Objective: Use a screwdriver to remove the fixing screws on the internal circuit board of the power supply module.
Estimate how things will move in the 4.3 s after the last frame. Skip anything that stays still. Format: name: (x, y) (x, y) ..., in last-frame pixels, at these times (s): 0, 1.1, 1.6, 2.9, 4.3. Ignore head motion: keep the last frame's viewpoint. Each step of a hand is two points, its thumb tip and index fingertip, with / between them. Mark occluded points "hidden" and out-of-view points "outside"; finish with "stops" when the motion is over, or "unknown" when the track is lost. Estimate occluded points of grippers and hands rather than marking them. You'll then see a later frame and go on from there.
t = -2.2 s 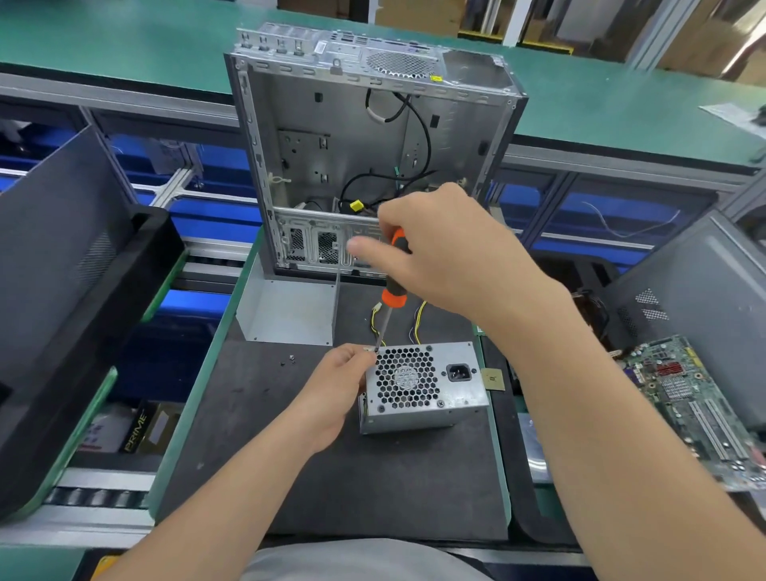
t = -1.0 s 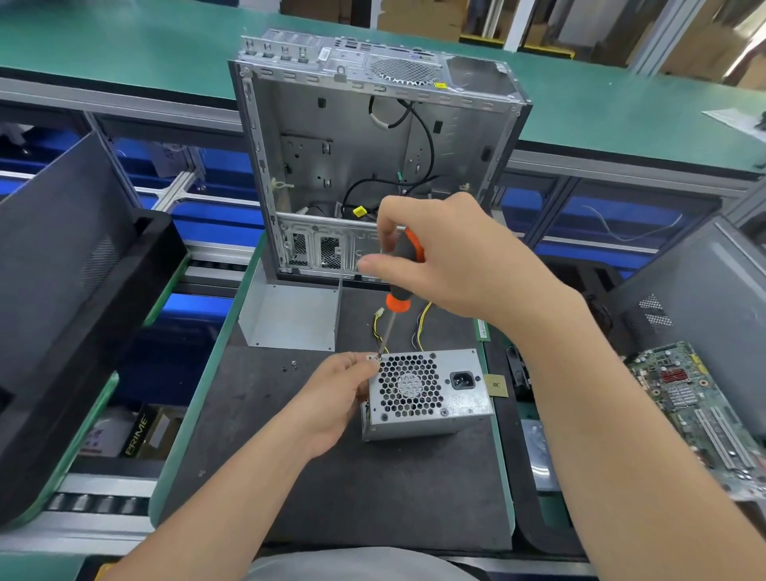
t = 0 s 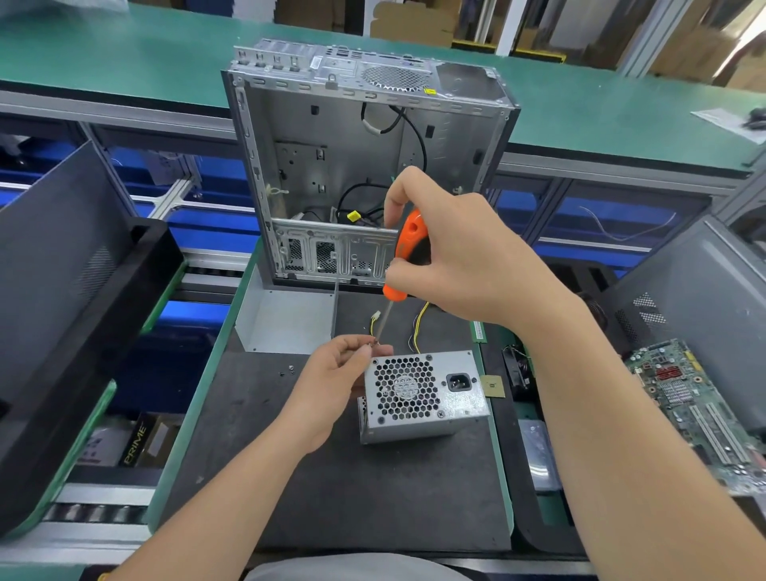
orange and black screwdriver: (399, 281) (452, 296) (477, 306) (460, 312) (457, 308)
left hand: (364, 346)/(374, 342) (408, 331)/(421, 329) (418, 354)/(441, 355) (420, 349)/(446, 359) (417, 351)/(437, 358)
right hand: (397, 265)/(393, 224) (448, 279)/(457, 240) (475, 290)/(490, 255) (429, 256)/(468, 275) (463, 293)/(448, 256)

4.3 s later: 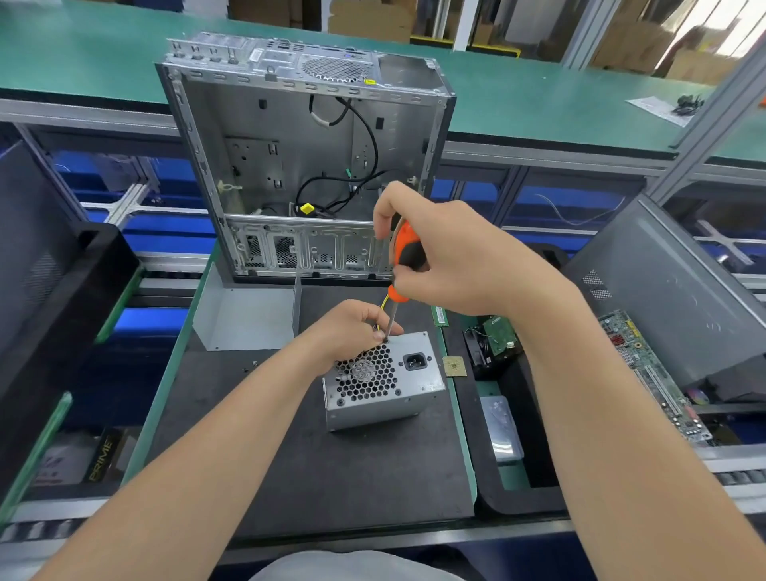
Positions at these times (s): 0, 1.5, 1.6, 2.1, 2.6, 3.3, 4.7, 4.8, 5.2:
orange and black screwdriver: (400, 285) (403, 285) (399, 287) (397, 285) (400, 286) (407, 284) (434, 280) (433, 279) (423, 274)
left hand: (376, 335)/(394, 339) (379, 335)/(390, 340) (377, 335)/(391, 341) (377, 334)/(389, 341) (376, 335)/(387, 337) (379, 337)/(392, 341) (383, 333)/(384, 340) (381, 331)/(383, 338) (360, 308)/(363, 314)
right hand: (404, 271)/(387, 236) (382, 241)/(399, 251) (391, 262)/(382, 251) (393, 260)/(381, 248) (395, 260)/(381, 250) (406, 257)/(395, 240) (434, 250)/(432, 234) (433, 248)/(431, 233) (429, 242)/(427, 229)

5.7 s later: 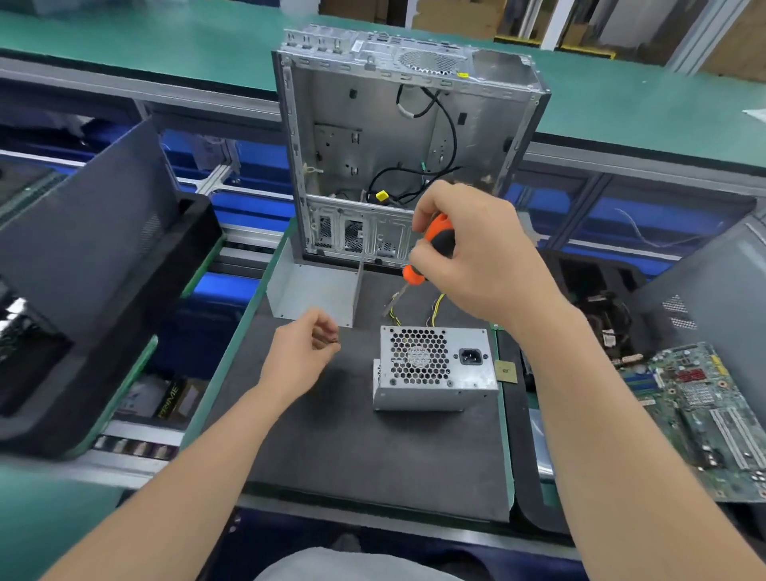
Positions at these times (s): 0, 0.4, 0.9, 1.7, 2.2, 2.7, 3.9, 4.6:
orange and black screwdriver: (415, 272) (402, 279) (420, 289) (449, 344) (448, 345) (427, 349) (426, 346) (432, 321)
left hand: (335, 347)/(334, 337) (322, 365)/(318, 355) (351, 341)/(348, 343) (378, 382)/(384, 390) (379, 381)/(387, 381) (382, 385)/(395, 390) stops
right hand: (424, 246)/(424, 233) (409, 252)/(408, 242) (430, 260)/(430, 249) (452, 316)/(453, 303) (451, 313)/(453, 300) (407, 313)/(414, 292) (440, 332)/(408, 312) (407, 324)/(422, 308)

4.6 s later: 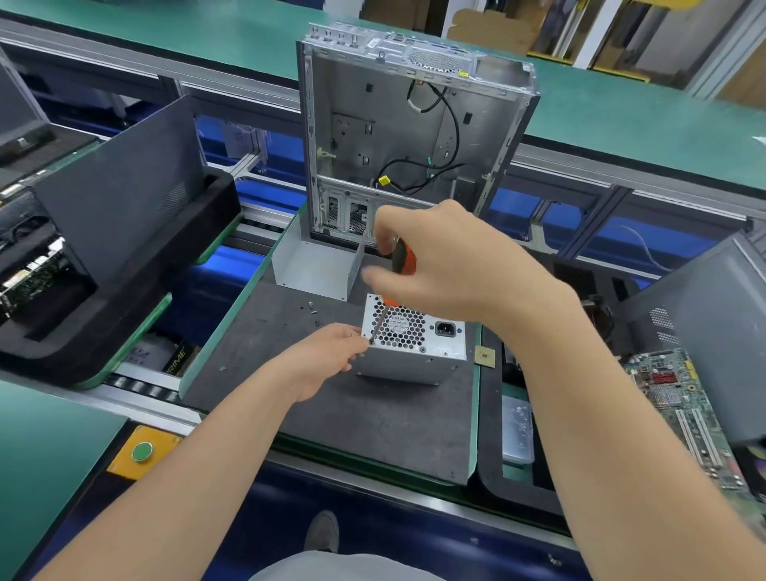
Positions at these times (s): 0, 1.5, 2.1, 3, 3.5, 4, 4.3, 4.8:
orange and black screwdriver: (399, 268) (397, 282) (395, 282) (399, 269) (387, 253) (379, 244) (386, 242) (461, 284)
small screw: (371, 341) (371, 341) (373, 338) (369, 321) (312, 317) (312, 322) (315, 320) (323, 322)
left hand: (363, 342)/(371, 348) (364, 339)/(372, 348) (368, 341)/(377, 336) (377, 326)/(366, 325) (315, 320)/(311, 314) (313, 325)/(306, 313) (312, 317)/(306, 304) (401, 335)/(431, 335)
right hand: (376, 268)/(392, 257) (372, 236)/(402, 240) (406, 265)/(393, 248) (408, 245)/(398, 230) (396, 235)/(390, 221) (389, 229)/(383, 217) (396, 227)/(392, 213) (471, 262)/(471, 246)

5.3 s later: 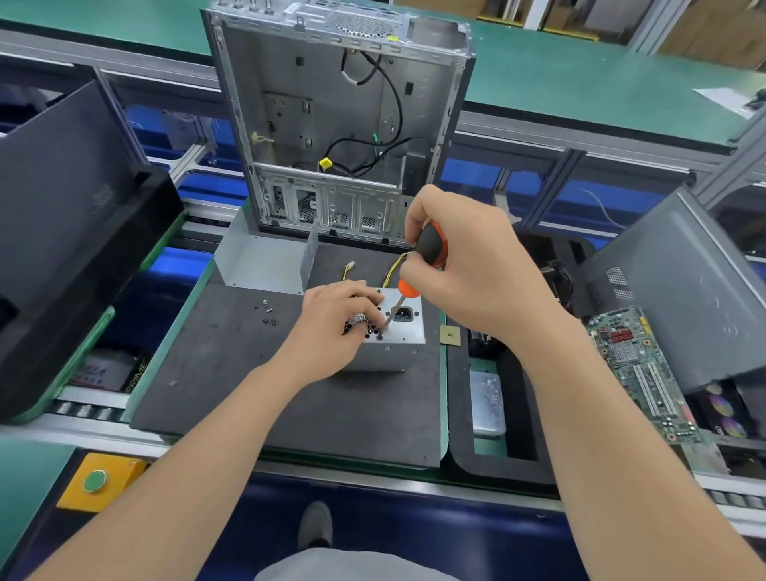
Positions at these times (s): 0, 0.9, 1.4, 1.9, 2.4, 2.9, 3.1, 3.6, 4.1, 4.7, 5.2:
orange and black screwdriver: (409, 285) (410, 287) (388, 290) (396, 286) (400, 284) (399, 280) (399, 275) (400, 281) (405, 274) (385, 253) (388, 259)
left hand: (354, 326)/(382, 330) (355, 324)/(381, 333) (387, 344)/(376, 339) (388, 342)/(376, 339) (383, 340)/(351, 271) (362, 318)/(358, 310) (371, 288)/(371, 295) (369, 327)/(387, 318) (371, 330)/(378, 324) (362, 322)/(375, 330) (364, 320)/(376, 327)
right hand: (418, 258)/(416, 243) (419, 261)/(415, 245) (371, 260)/(367, 242) (375, 245)/(392, 253) (376, 241)/(393, 245) (377, 244)/(392, 245) (379, 241)/(392, 239) (381, 247)/(392, 247) (390, 243)/(404, 234) (379, 224)/(377, 212) (366, 211)/(391, 223)

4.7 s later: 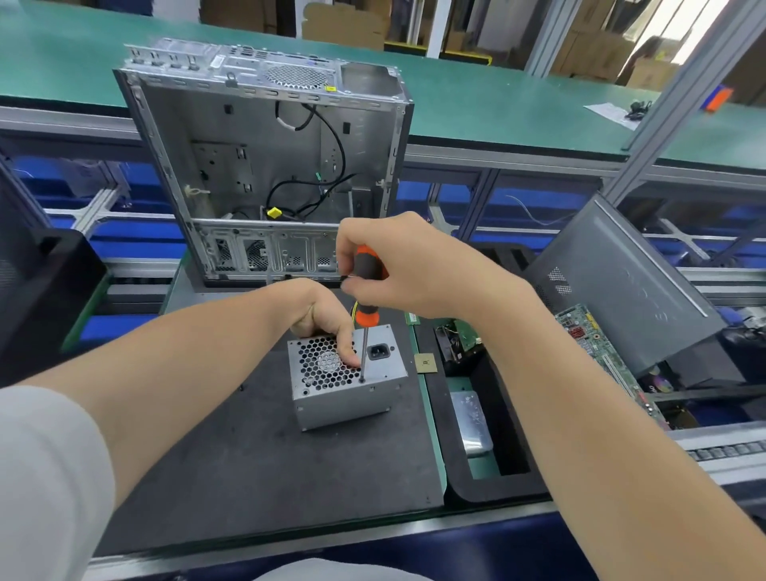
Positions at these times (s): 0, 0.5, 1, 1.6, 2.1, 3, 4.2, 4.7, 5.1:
orange and black screwdriver: (366, 311) (368, 316) (377, 324) (375, 324) (372, 322) (389, 321) (409, 326) (402, 322) (400, 322)
silver power supply unit: (346, 375) (348, 376) (348, 377) (348, 378) (348, 378) (352, 381) (363, 382) (350, 380) (348, 378)
left hand: (343, 376)/(356, 379) (347, 376)/(357, 376) (349, 380)/(350, 377) (348, 386)/(353, 379) (350, 384)/(352, 370) (355, 372)/(372, 338) (368, 399)/(368, 349) (355, 399)/(370, 364) (350, 394)/(359, 370)
right hand: (354, 283)/(351, 272) (338, 270)/(366, 279) (323, 283)/(392, 282) (329, 282)/(378, 285) (326, 287)/(371, 287) (374, 284)/(375, 283) (399, 288)/(404, 288) (389, 286)/(397, 286) (392, 285)/(401, 288)

